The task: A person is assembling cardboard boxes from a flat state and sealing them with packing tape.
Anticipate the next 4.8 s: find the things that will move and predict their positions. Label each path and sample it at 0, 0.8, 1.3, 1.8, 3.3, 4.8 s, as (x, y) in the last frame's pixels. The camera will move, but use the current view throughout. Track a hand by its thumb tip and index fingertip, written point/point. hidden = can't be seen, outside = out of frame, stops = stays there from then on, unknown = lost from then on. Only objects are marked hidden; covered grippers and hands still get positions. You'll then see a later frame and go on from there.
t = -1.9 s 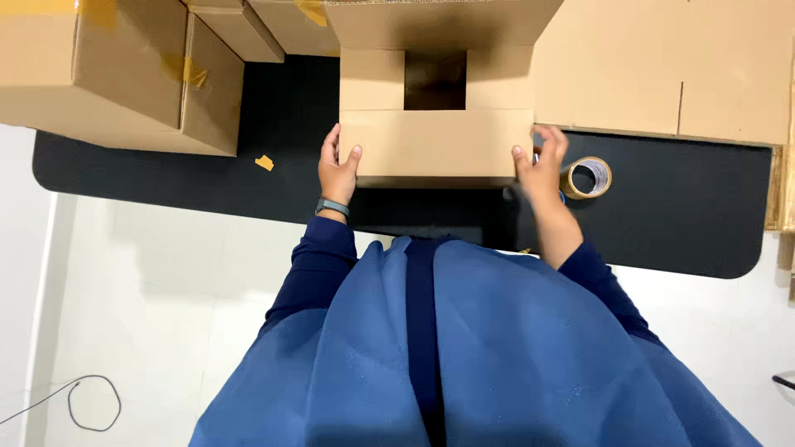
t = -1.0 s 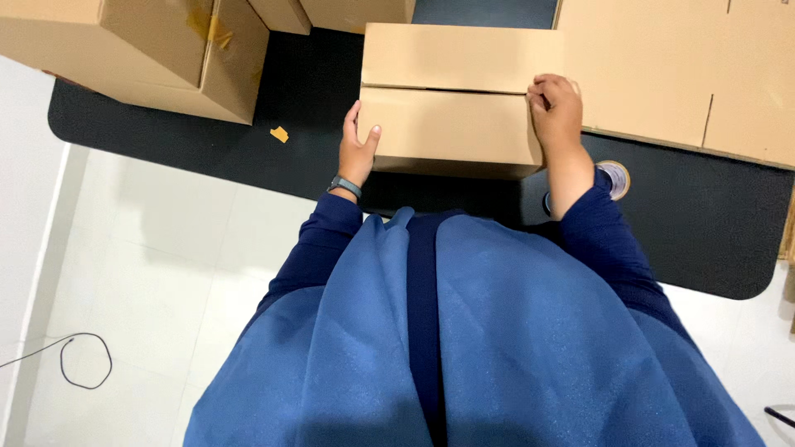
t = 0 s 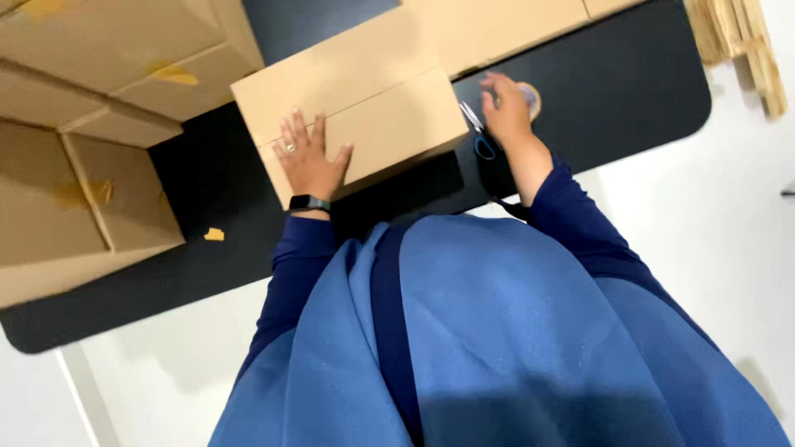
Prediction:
roll of yellow-brown packing tape: (524, 101) (492, 58) (328, 137) (325, 145) (333, 137) (331, 136)
left hand: (351, 145)/(322, 113) (353, 150)/(323, 117) (309, 153)/(296, 123) (322, 167)/(306, 130) (321, 161)/(311, 123) (324, 160)/(302, 120)
right hand: (486, 95)/(480, 83) (492, 90)/(490, 84) (347, 138)/(344, 147) (343, 155)/(332, 95) (354, 146)/(343, 118) (351, 145)/(338, 118)

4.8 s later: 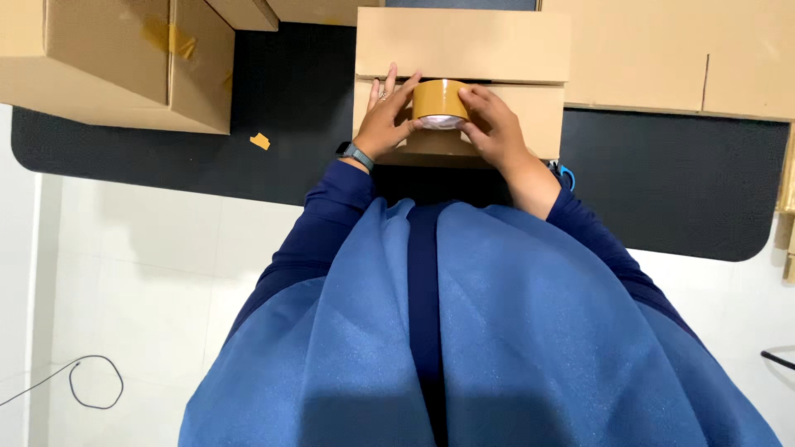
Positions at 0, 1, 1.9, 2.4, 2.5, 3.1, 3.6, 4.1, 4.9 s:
roll of yellow-brown packing tape: (441, 104) (447, 110) (446, 113) (448, 113) (448, 113) (437, 117) (437, 120) (436, 115) (429, 116)
left hand: (426, 124)/(422, 76) (422, 126)/(427, 84) (429, 140)/(430, 101) (429, 136)/(431, 95) (427, 135)/(432, 95) (423, 127)/(428, 92) (418, 108)/(428, 92) (417, 107)/(425, 92) (414, 108)/(419, 97)
right hand: (458, 122)/(462, 90) (458, 122)/(464, 91) (441, 108)/(463, 99) (473, 112)/(468, 98) (476, 115)/(467, 98) (448, 114)/(457, 125) (449, 135)/(454, 93) (447, 131)/(450, 102) (444, 130)/(441, 108)

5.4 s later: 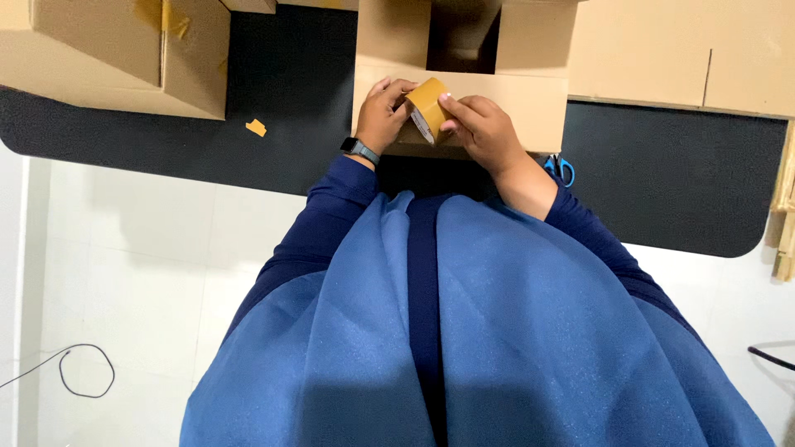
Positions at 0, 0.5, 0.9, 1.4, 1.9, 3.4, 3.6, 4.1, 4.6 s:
roll of yellow-brown packing tape: (430, 109) (432, 108) (430, 108) (433, 105) (447, 103) (447, 108) (447, 111) (452, 109) (446, 113)
left hand: (414, 99)/(418, 89) (416, 98)/(419, 88) (416, 98)/(418, 87) (422, 109)/(431, 65) (429, 94)/(448, 67) (437, 97)/(458, 73) (437, 98)/(460, 77) (446, 89)/(473, 73) (450, 92)/(466, 78)
right hand: (444, 124)/(442, 98) (444, 121)/(447, 101) (447, 119)/(445, 104) (454, 114)/(452, 101) (446, 125)/(450, 98) (448, 122)/(456, 106) (461, 118)/(458, 109) (477, 99)/(468, 106) (475, 101)/(467, 105)

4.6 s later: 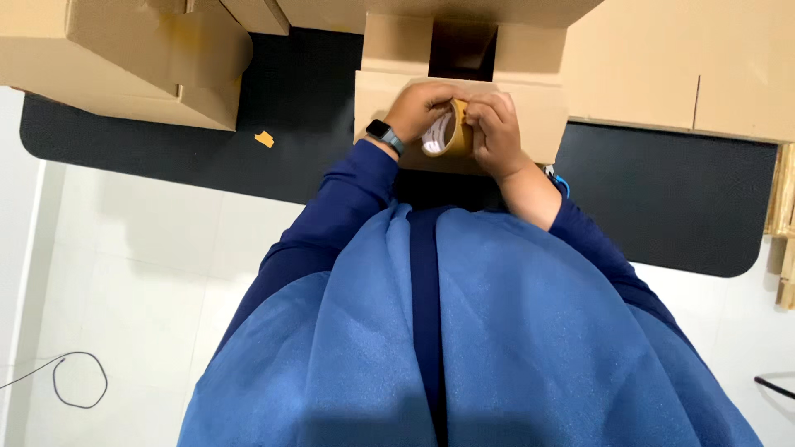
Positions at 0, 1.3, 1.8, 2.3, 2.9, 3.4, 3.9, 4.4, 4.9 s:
roll of yellow-brown packing tape: (447, 127) (442, 122) (378, 73) (322, 58) (313, 60) (272, 62) (290, 84) (287, 68) (276, 82)
left hand: (452, 108)/(466, 96) (410, 115)/(436, 89) (353, 85)/(333, 56) (335, 72)/(236, 69) (312, 61)/(240, 39) (307, 66)/(193, 72) (326, 90)/(224, 103) (313, 77)/(220, 85) (301, 77)/(214, 98)
right hand: (474, 115)/(467, 118) (528, 81)/(541, 63) (543, 77)/(545, 75) (546, 75)/(552, 77) (631, 64)/(632, 61) (638, 88)/(650, 84) (644, 99)/(671, 89) (663, 94)/(676, 89) (665, 91)/(677, 99)

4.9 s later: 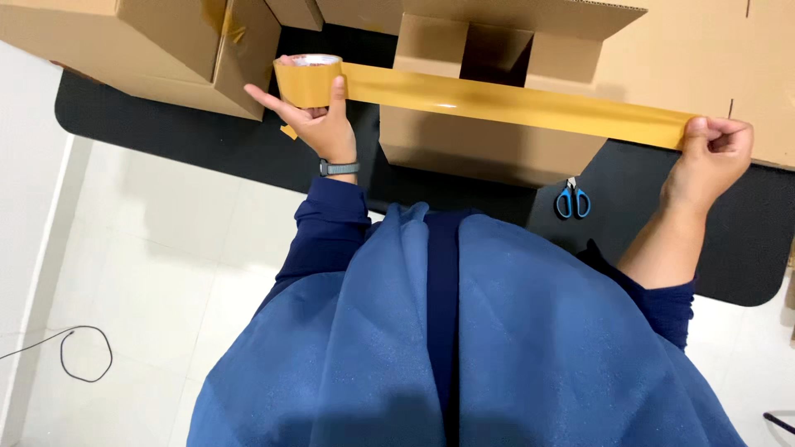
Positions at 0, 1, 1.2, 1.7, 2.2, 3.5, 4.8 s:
roll of yellow-brown packing tape: (309, 81) (319, 82) (325, 79) (305, 78) (303, 81) (310, 71) (332, 61)
left hand: (335, 78)/(248, 92) (364, 92)/(273, 79) (365, 91)/(276, 76) (347, 89)/(257, 78) (346, 90)/(254, 83) (351, 82)/(264, 67) (366, 76)/(298, 38)
right hand: (700, 117)/(713, 126) (675, 128)/(702, 123) (672, 130)/(700, 125) (668, 132)/(678, 131) (676, 132)/(682, 132) (660, 114)/(665, 115) (632, 106)/(638, 109)

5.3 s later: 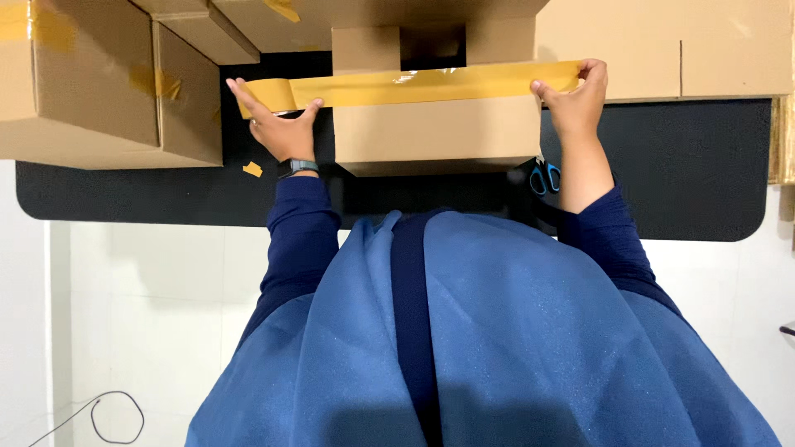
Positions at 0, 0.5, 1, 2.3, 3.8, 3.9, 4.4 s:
roll of yellow-brown packing tape: (266, 97) (269, 98) (270, 95) (279, 94) (240, 86) stops
blue-handled scissors: (544, 174) (544, 174) (544, 174) (544, 174) (308, 155) (303, 150) (297, 137)
left hand: (320, 99)/(226, 85) (323, 104)/(232, 83) (324, 103)/(232, 76) (329, 98)/(242, 73) (261, 82)/(200, 60) stops
right hand: (535, 83)/(576, 68) (530, 86)/(568, 75) (535, 84)/(557, 80) (548, 150)/(560, 150) (306, 151)/(305, 157) (301, 142)/(301, 150) (289, 127)/(297, 137)

